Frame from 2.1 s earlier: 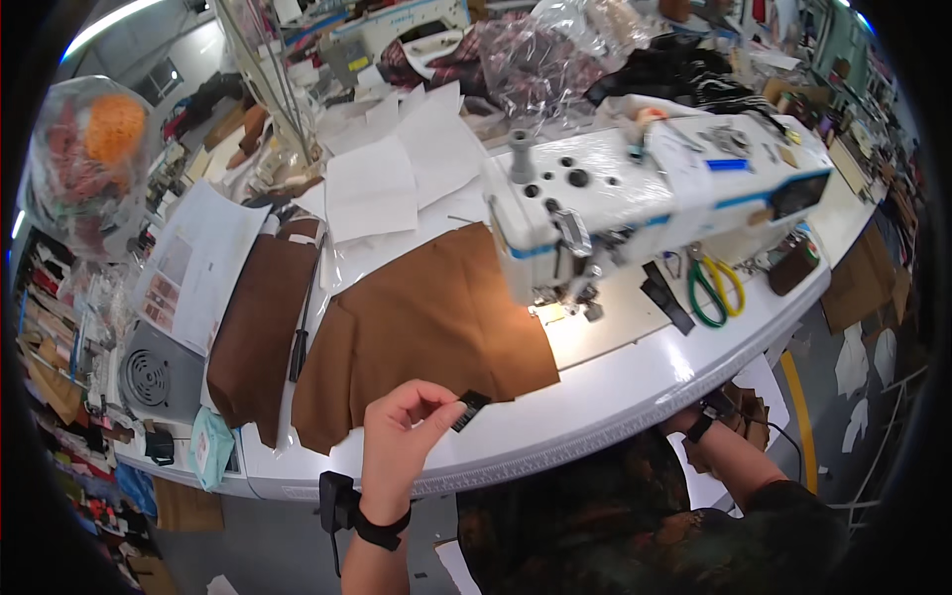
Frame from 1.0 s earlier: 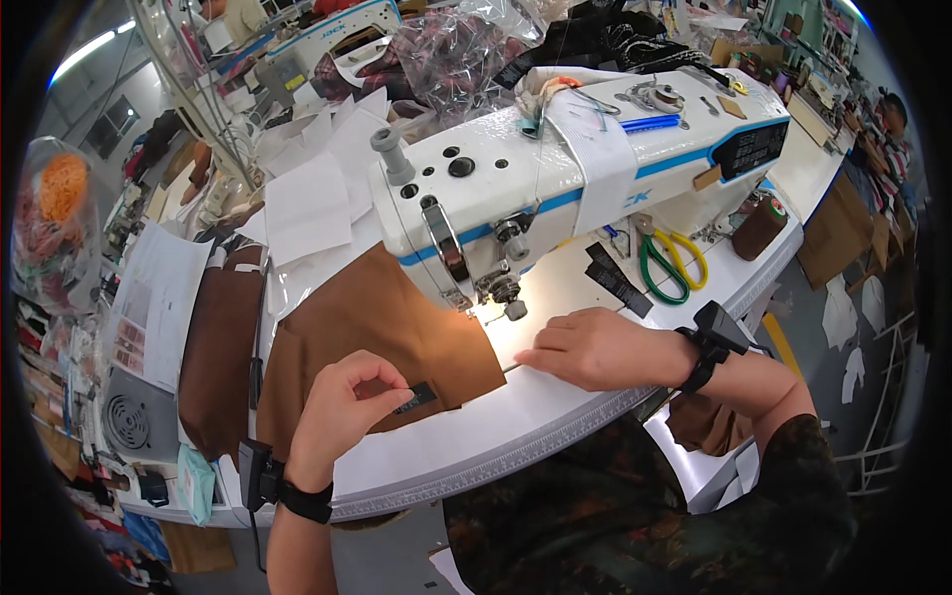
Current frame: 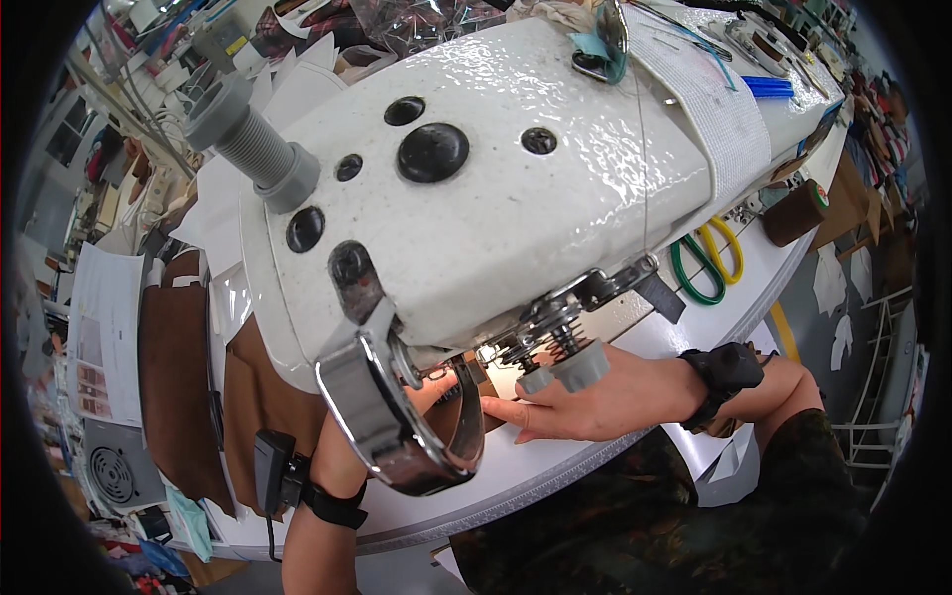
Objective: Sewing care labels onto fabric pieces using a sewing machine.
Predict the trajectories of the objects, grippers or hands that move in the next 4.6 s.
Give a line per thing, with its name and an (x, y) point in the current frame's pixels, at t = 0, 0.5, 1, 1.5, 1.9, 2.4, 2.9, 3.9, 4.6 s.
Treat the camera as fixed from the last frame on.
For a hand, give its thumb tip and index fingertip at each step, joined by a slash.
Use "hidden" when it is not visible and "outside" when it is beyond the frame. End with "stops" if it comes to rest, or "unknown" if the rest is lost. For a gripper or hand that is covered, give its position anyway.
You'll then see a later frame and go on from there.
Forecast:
small black care label: (448, 396) (446, 394) hidden hidden hidden hidden hidden (464, 378) (470, 373)
light brown fabric piece: (286, 399) (281, 401) (280, 398) (285, 392) (292, 378) (291, 383) (306, 391) (332, 365) (332, 365)
left hand: (455, 380)/(440, 370) (454, 377)/(439, 369) (450, 381)/(435, 379) (453, 382)/(438, 378) (456, 383)/(440, 368) (430, 395)/(426, 372) (443, 419)/(468, 397) (431, 443)/(448, 401) (433, 443)/(450, 396)
right hand: (527, 437)/(490, 397) (529, 440)/(489, 400) (527, 443)/(488, 402) (527, 442)/(484, 402) (521, 420)/(512, 382) (526, 413)/(508, 381) (523, 414)/(512, 386) (533, 402)/(495, 380) (534, 399)/(509, 380)

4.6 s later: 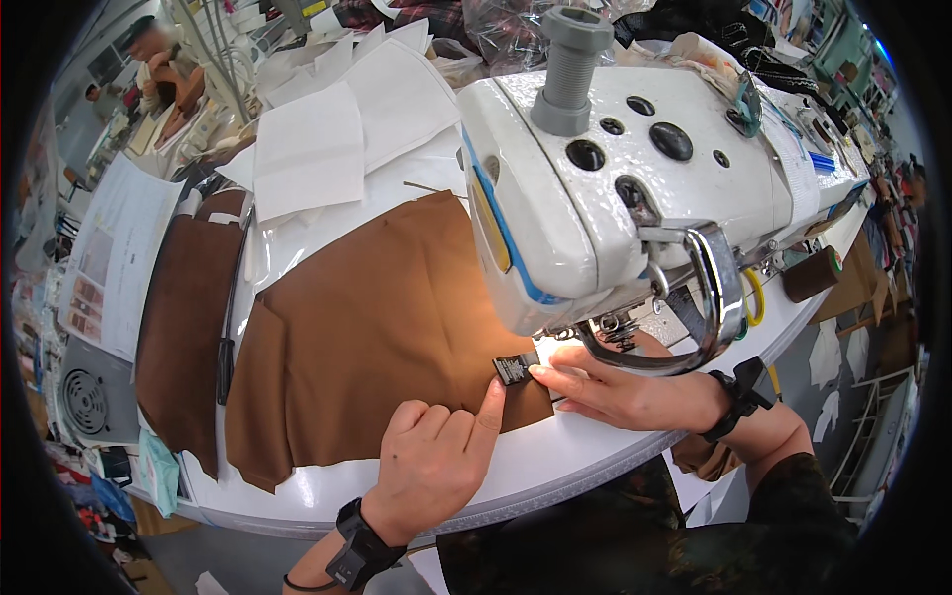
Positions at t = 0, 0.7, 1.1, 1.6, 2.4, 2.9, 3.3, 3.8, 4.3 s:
light brown fabric piece: (384, 333) (384, 333) (384, 333) (384, 333) (349, 363) (343, 355) (345, 351) (342, 347) (349, 340)
left hand: (467, 431)/(498, 385) (471, 437)/(492, 395) (480, 424)/(510, 372) (491, 432)/(517, 394) (481, 409)/(513, 385) (472, 401)/(508, 367) (473, 397)/(511, 364) (470, 387)/(500, 359) (471, 387)/(499, 361)
right hand: (567, 403)/(550, 381) (569, 400)/(541, 371) (570, 405)/(544, 375) (561, 405)/(540, 372) (567, 418)/(562, 389) (561, 400)/(587, 385) (566, 397)/(595, 380) (555, 402)/(585, 376) (552, 403)/(579, 377)

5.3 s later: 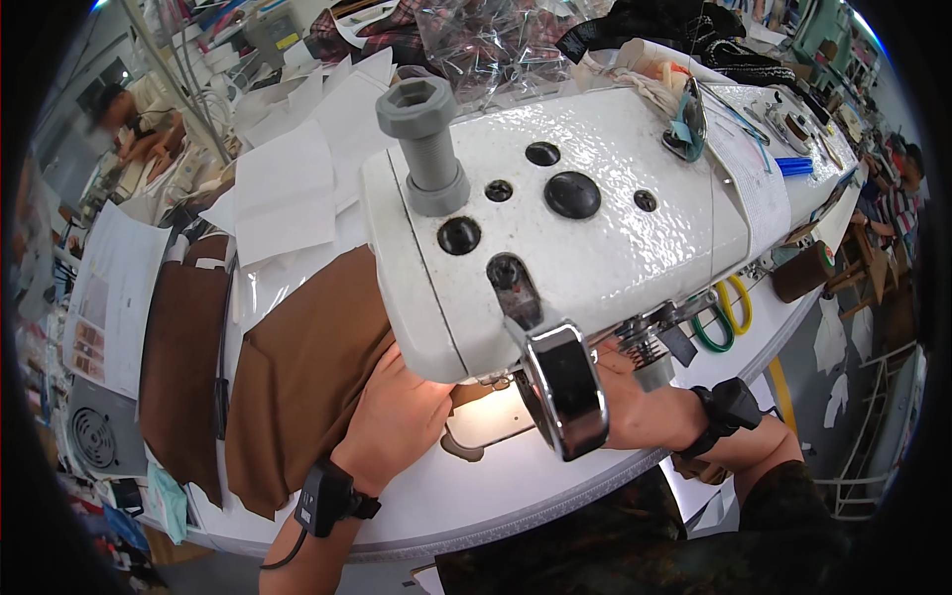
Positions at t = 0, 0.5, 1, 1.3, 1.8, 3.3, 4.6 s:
small black care label: hidden hidden (470, 448) (470, 448) (469, 446) (457, 446) (443, 453)
light brown fabric piece: (327, 357) (330, 358) (341, 411) (341, 411) (346, 393) (330, 402) (324, 399)
left hand: (440, 398)/(455, 380) (436, 383)/(444, 347) (289, 477)/(275, 456) (232, 455)/(228, 457) (449, 471)/(442, 460) (444, 455)/(438, 455) (434, 454)/(427, 450)
right hand: (542, 422)/(573, 407) (552, 413)/(563, 400) (552, 446)/(537, 437) (537, 453)/(525, 439) (520, 459)/(505, 440) (497, 467)/(488, 451) (461, 445)/(458, 437)

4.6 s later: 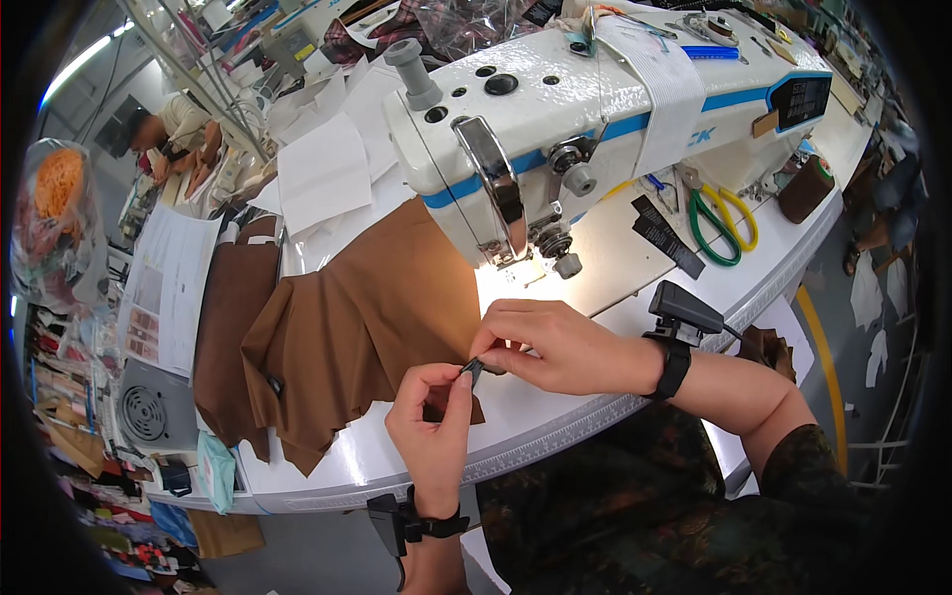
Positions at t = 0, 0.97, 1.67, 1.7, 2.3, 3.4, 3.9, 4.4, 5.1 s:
small black care label: (472, 369) (423, 376) (425, 375) (425, 376) (454, 373) (471, 372) (496, 358) (469, 369) (505, 324)
light brown fabric piece: (372, 324) (372, 324) (372, 324) (372, 324) (372, 324) (372, 324) (372, 324) (363, 314) (348, 316)
left hand: (465, 375)/(458, 371) (403, 377)/(400, 380) (421, 380)/(401, 372) (422, 380)/(400, 372) (454, 380)/(439, 367) (462, 382)/(458, 378) (480, 388)/(481, 378) (449, 347)/(463, 312) (467, 292)/(458, 285)
right hand: (487, 360)/(485, 354) (486, 361)/(482, 354) (487, 361)/(482, 357) (487, 362)/(482, 357) (471, 372)/(463, 356) (487, 351)/(482, 355) (517, 336)/(504, 339) (530, 417)/(486, 402) (565, 372)/(540, 349)

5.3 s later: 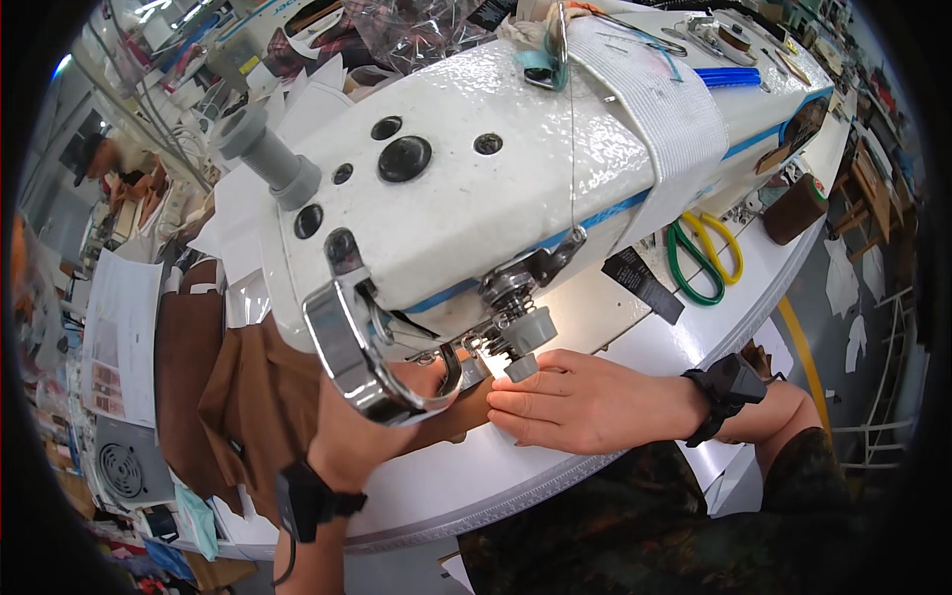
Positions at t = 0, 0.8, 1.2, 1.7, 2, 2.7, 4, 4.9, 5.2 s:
light brown fabric piece: (280, 390) (292, 409) (282, 411) (280, 410) (307, 395) (300, 394) stops
left hand: (437, 384)/(430, 372) (459, 395)/(461, 386) (458, 391)/(458, 386) (455, 406)/(466, 385) (459, 413)/(479, 381) (460, 417)/(478, 383) (464, 421)/(483, 385) stops
right hand: (527, 436)/(497, 411) (536, 427)/(503, 412) (539, 427)/(502, 412) (577, 318)/(554, 288) (586, 244)/(568, 225) (539, 360)/(539, 343) (528, 350)/(529, 335) (546, 355)/(536, 348) (543, 356)/(531, 349)

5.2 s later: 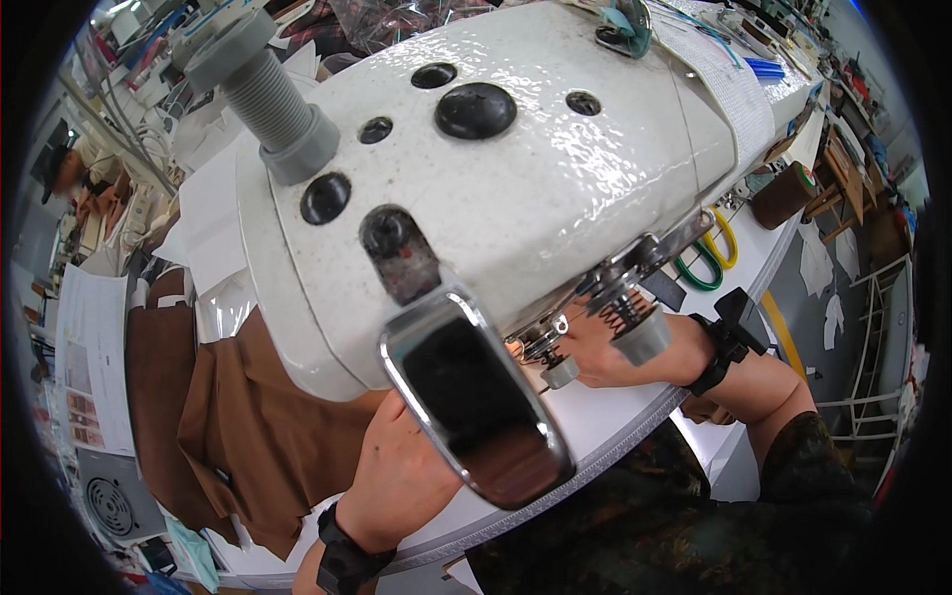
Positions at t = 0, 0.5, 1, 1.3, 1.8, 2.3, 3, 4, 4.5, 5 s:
light brown fabric piece: (283, 424) (280, 427) (277, 430) (276, 431) (276, 435) (285, 435) (283, 429) (279, 432) (270, 434) (353, 440)
right hand: (550, 354)/(539, 347) (555, 357)/(543, 350) (551, 360)/(542, 351) (555, 362)/(541, 355) (554, 367)/(548, 356) (558, 386)/(558, 375) (553, 383)/(551, 372) (551, 388)/(548, 376) (557, 373)/(551, 357) (567, 469)/(558, 468)

